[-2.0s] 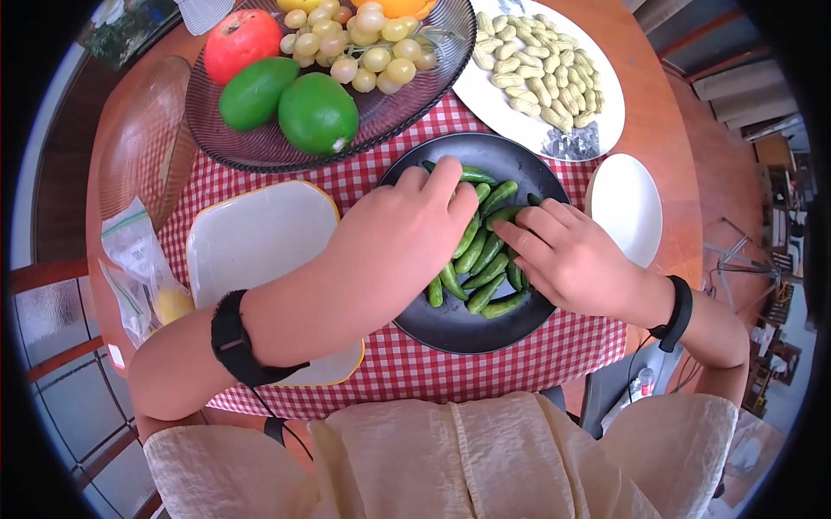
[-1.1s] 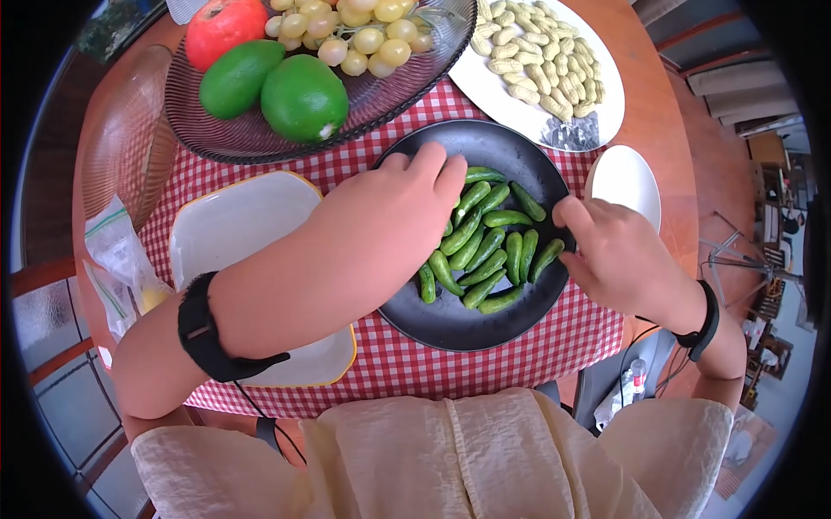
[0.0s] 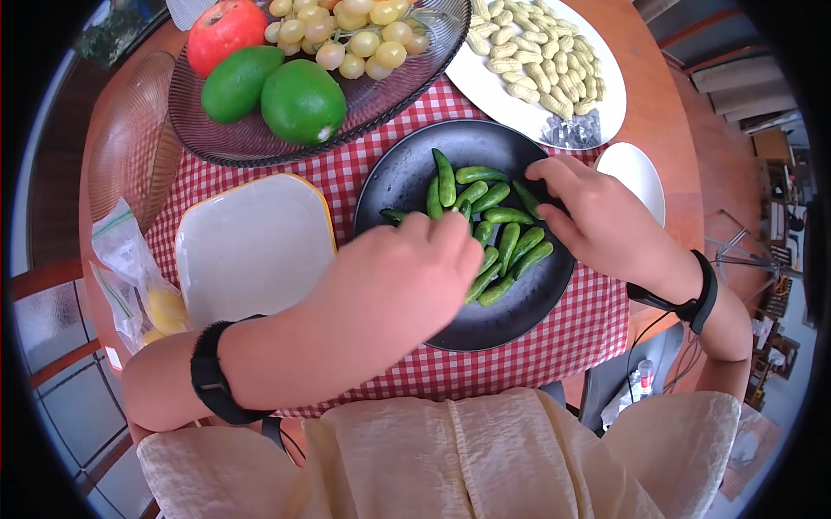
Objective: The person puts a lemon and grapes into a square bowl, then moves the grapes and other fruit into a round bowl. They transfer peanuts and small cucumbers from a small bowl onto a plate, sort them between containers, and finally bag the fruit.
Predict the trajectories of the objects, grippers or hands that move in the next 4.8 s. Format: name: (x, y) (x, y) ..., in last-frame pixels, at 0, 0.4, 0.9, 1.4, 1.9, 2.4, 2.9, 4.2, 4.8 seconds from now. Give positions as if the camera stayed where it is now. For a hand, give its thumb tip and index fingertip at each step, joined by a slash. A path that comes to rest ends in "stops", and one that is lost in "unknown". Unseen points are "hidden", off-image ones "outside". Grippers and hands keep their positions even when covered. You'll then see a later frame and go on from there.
small white bowl: (630, 199) (630, 199) (630, 199) (630, 199) (630, 199) (630, 199) (630, 199) (629, 213) (632, 220)
first handful of small cucumbers: (470, 197) (449, 202) (461, 196) (480, 199) (476, 201) (478, 200) (464, 194) stops
left hand: (426, 283)/(442, 267) (394, 243)/(389, 231) (419, 255)/(435, 229) (404, 240)/(442, 196) (400, 236)/(435, 178) (390, 260)/(444, 181) (299, 271)/(337, 231) (236, 347)/(228, 318) (347, 266)/(367, 208)
right hand: (548, 212)/(539, 178) (504, 215)/(458, 178) (521, 233)/(485, 207) (544, 216)/(530, 185) (529, 236)/(521, 216) (548, 209)/(536, 175) (556, 233)/(557, 214) (590, 234)/(619, 143) (670, 184)/(668, 174)

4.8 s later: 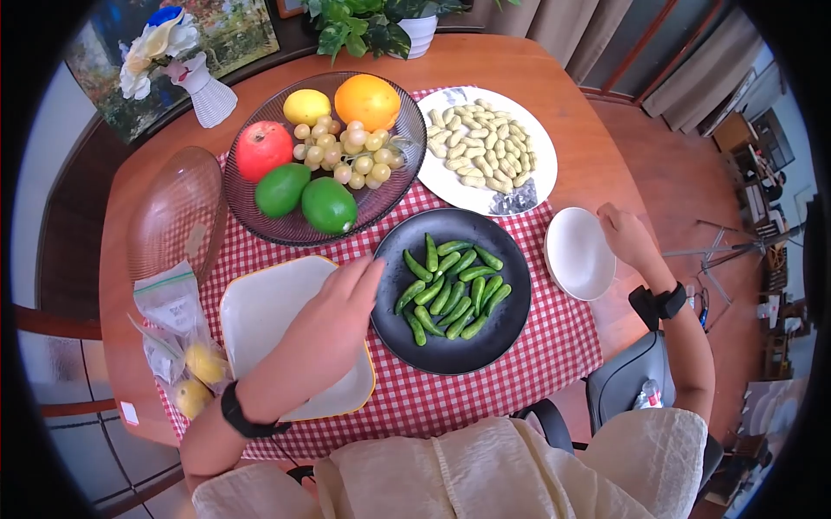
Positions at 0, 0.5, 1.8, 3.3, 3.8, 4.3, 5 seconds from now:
left hand: (367, 306)/(378, 269) (369, 263)/(375, 236) (360, 286)/(364, 262) (351, 358)/(352, 329) (363, 404)/(371, 387) (370, 398)/(379, 379) (395, 378)/(402, 365)
right hand: (602, 216)/(601, 208) (608, 230)/(600, 228) (502, 246)/(505, 226) (531, 275)/(517, 243) (537, 287)/(514, 258) (532, 302)/(519, 258) (530, 309)/(522, 261)

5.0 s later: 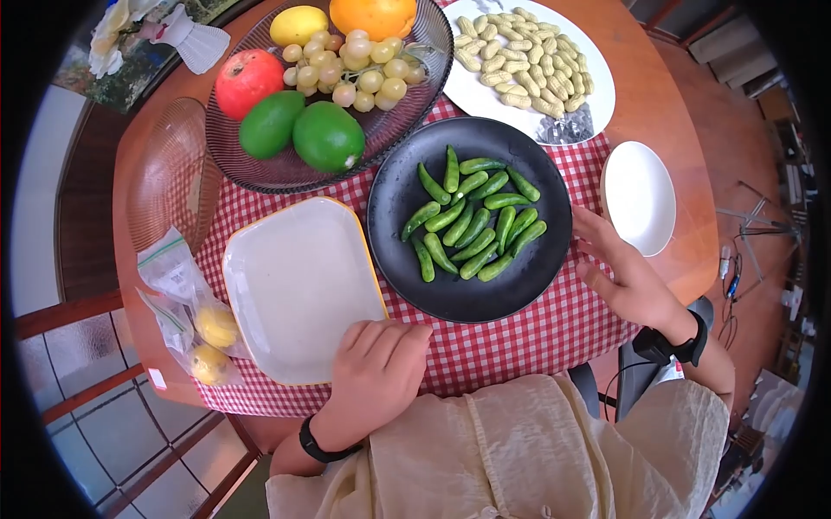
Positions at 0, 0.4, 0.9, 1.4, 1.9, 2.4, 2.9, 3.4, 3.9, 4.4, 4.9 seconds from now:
black round plate: (470, 219) (470, 219) (470, 219) (473, 220) (492, 232) (549, 254) (582, 235) (596, 251) (602, 252) (599, 242) (599, 242)
small white bowl: (639, 199) (639, 199) (639, 199) (635, 200) (649, 197) (667, 188) (666, 178) (577, 188) (533, 190) (461, 221) (462, 222)
left hand: (415, 346)/(423, 331) (414, 348)/(422, 339) (368, 248)/(374, 191) (368, 209)/(377, 153) (396, 200)/(407, 178) (471, 232)/(478, 213) (512, 230)/(512, 210) (542, 237)/(547, 211) (548, 262)/(555, 232) (428, 306)/(428, 289) (433, 301)/(431, 279)
right hand: (581, 267)/(575, 206) (586, 263)/(571, 216) (648, 224)/(653, 220) (666, 203)/(662, 201) (673, 200)/(663, 191) (693, 197)/(679, 186) (695, 186)/(679, 174) (632, 162)/(613, 154) (588, 152)/(574, 153) (505, 174)/(504, 170) (575, 150)/(561, 127)

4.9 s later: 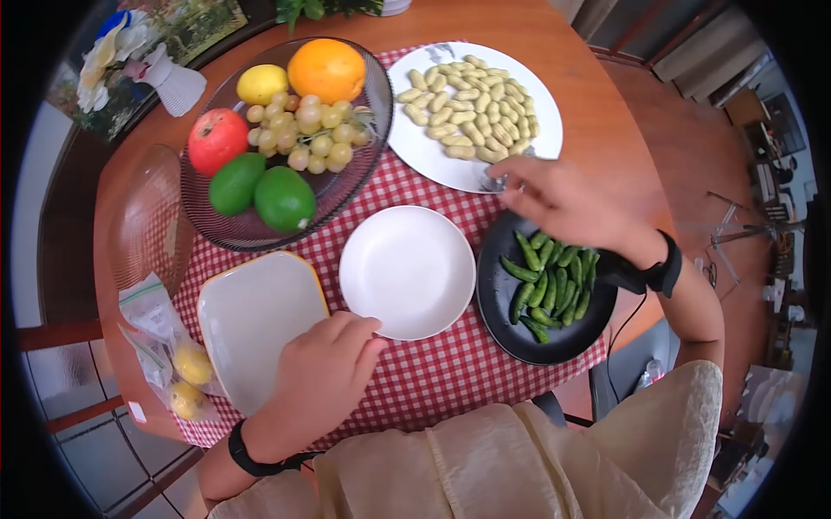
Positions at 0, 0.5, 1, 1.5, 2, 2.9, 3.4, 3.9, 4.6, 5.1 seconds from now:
first handful of small cucumbers: (543, 253) (559, 251) (565, 248) (571, 248) (562, 251) (413, 264) (414, 276) stops
left hand: (379, 347)/(377, 327) (530, 312)/(545, 252) (534, 289)/(553, 247) (534, 267)/(557, 243) (537, 264)/(554, 243) (396, 292)/(418, 255) (390, 337)/(407, 306) (454, 184)/(440, 142) (463, 142)/(454, 109) (463, 138)/(453, 100)
right hand: (510, 200)/(498, 178) (573, 268)/(563, 217) (575, 263)/(562, 226) (578, 264)/(576, 228) (574, 264)/(573, 243) (433, 274)/(435, 247) (505, 194)/(500, 173) (478, 165)/(473, 113) (475, 146)/(462, 111) (470, 139)/(465, 110)

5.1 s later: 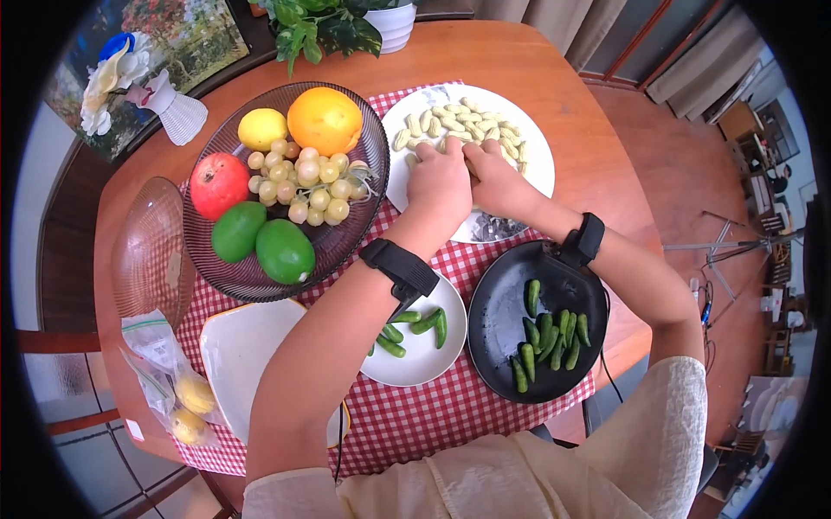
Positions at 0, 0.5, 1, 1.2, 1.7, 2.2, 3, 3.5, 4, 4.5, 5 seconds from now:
second handful of small cucumbers: (541, 322) (541, 322) (541, 322) (541, 322) (541, 322) (541, 322) (549, 319) (553, 319) (558, 307) (472, 306) (405, 302)
first handful of peanuts: (467, 169) (475, 186) (416, 325) (392, 343) (411, 346) stops
left hand: (457, 186)/(448, 148) (454, 202)/(448, 170) (390, 345)/(397, 293) (376, 359)/(382, 306) (367, 347)/(382, 315) (497, 332)/(514, 296) (516, 344)/(536, 319) (525, 333)/(534, 321) (531, 325)/(540, 317) (396, 312)/(409, 299) (375, 340)/(386, 301)
right hand: (464, 186)/(460, 157) (471, 190)/(466, 176) (412, 330)/(402, 312) (408, 331)/(393, 312) (451, 273)/(432, 268) (554, 229)/(546, 224) (571, 337)/(563, 310) (562, 325)/(558, 318) (569, 310)/(562, 303) (484, 303)/(474, 291) (421, 301)/(411, 290)

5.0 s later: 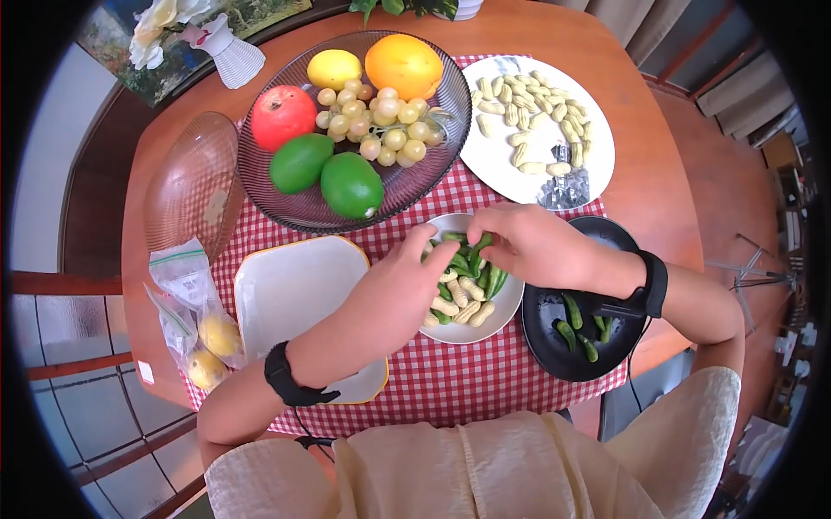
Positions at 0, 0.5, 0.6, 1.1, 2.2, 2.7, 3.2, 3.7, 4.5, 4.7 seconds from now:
second handful of small cucumbers: (467, 254) (474, 273) stops
second handful of peanuts: (512, 99) (512, 99) (512, 99) (515, 91) (522, 91) (562, 197) (457, 278) (448, 266) (471, 263) (462, 266)
left hand: (431, 290)/(450, 250) (467, 269)/(476, 233) (495, 247)/(503, 207) (525, 144)/(496, 89) (518, 112)/(510, 92) (512, 201)/(514, 176) (415, 292)/(430, 260) (406, 299)/(425, 272) (441, 276)/(460, 248) (431, 272)/(454, 236)
right hand: (486, 254)/(478, 241) (536, 184)/(526, 142) (543, 154)/(532, 103) (527, 133)/(504, 76) (526, 95)/(521, 91) (544, 196)/(528, 191) (474, 276)/(457, 260) (509, 260)/(497, 247) (506, 279)/(489, 263) (507, 287)/(486, 260)

